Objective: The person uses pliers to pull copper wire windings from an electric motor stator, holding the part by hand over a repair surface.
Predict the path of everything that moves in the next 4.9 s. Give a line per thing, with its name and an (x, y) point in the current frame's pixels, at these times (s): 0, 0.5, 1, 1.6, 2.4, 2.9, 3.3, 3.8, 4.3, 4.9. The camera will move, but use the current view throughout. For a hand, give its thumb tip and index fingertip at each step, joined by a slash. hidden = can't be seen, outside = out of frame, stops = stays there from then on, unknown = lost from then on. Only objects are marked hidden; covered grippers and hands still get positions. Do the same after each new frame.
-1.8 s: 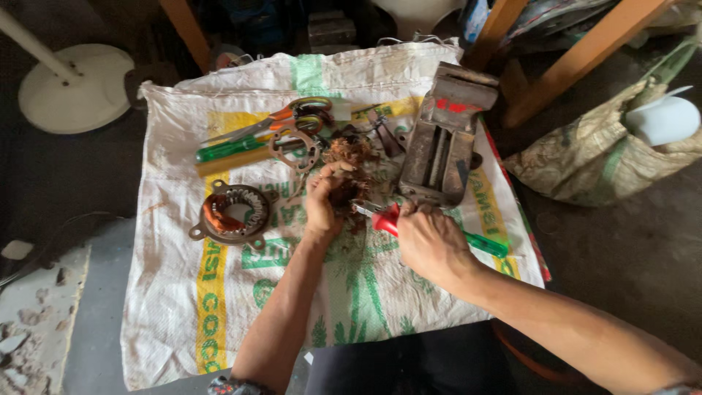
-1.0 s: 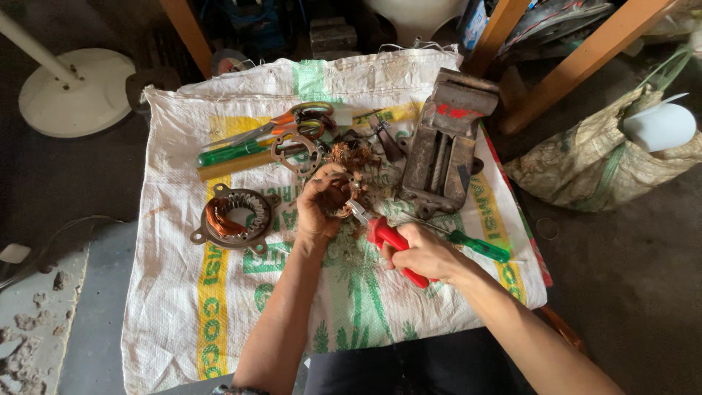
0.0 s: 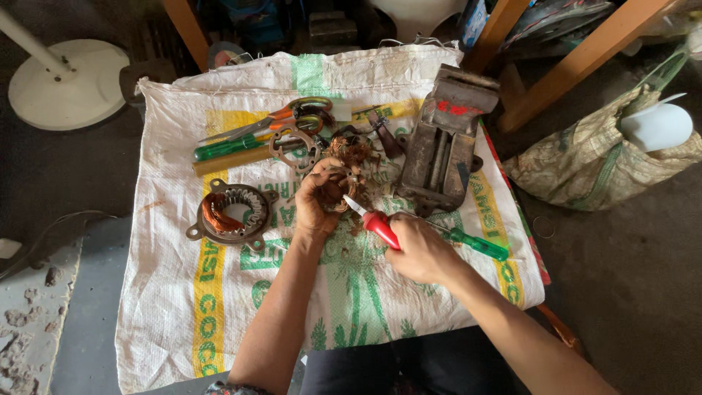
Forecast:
small motor stator with frayed copper windings: (335, 190) (339, 191) (340, 193) (343, 187) (355, 184) (354, 187) (354, 188) (352, 183) (354, 180) (355, 179)
left hand: (323, 175)/(338, 162) (326, 176)/(337, 165) (327, 178)/(341, 168) (323, 174)/(348, 151) (337, 162)/(356, 150) (340, 169)/(362, 159) (338, 172)/(363, 161) (338, 167)/(355, 155) (340, 163)/(356, 154) (316, 158)/(360, 152)
right hand: (396, 253)/(399, 248) (392, 243)/(396, 236) (355, 233)/(377, 218) (362, 251)/(391, 233) (361, 249)/(388, 233) (368, 251)/(384, 231) (374, 247)/(384, 231) (393, 240)/(389, 237) (375, 232)/(390, 235) (368, 241)/(394, 233)

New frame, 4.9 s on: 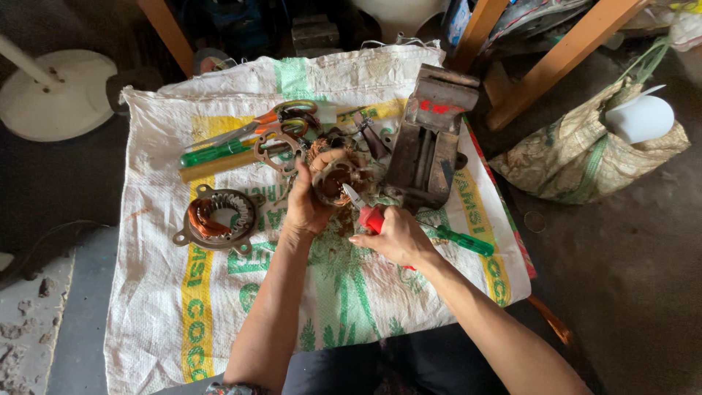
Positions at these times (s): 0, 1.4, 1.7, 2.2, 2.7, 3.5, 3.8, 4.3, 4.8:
red-handled pliers: (372, 219) (373, 227) (390, 226) (387, 202) (384, 201) (386, 212) (388, 210) (374, 228) (364, 229)
left hand: (296, 163)/(341, 155) (303, 160)/(326, 156) (296, 155)/(330, 156) (298, 157)/(323, 156) stops
right hand: (353, 243)/(379, 235) (380, 249)/(386, 214) (408, 248)/(399, 233) (408, 224)/(401, 187) (400, 221)/(400, 196) (401, 232)/(403, 231) (410, 236)/(403, 217) (395, 261)/(391, 232) (389, 262)/(383, 243)

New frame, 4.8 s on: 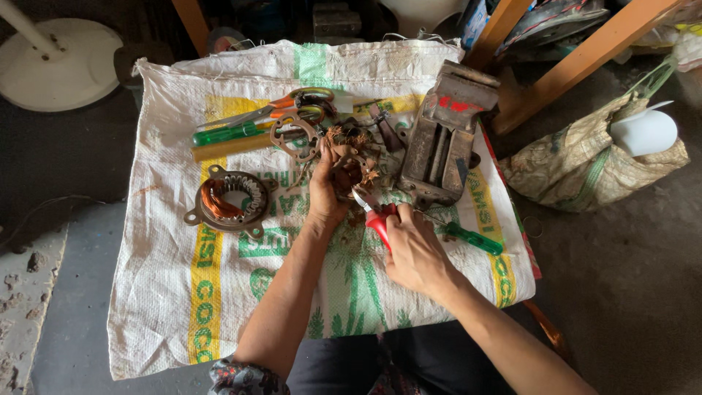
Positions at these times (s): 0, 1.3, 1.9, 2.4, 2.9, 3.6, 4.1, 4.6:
red-handled pliers: (380, 221) (406, 235) (400, 229) (400, 229) (399, 227) (401, 227) (396, 225) (385, 223)
left hand: (321, 146)/(347, 149) (323, 149)/(347, 149) (331, 148)/(356, 151) (331, 148)/(359, 152) (339, 154)/(353, 147) (341, 154)/(361, 152) (344, 152)/(362, 156) (325, 150)/(345, 151)
right hand: (403, 255)/(398, 236) (416, 263)/(400, 247) (408, 252)/(402, 246) (409, 252)/(403, 247) (409, 248)/(399, 240) (412, 246)/(412, 241) (405, 243)/(404, 234) (395, 244)/(400, 240)

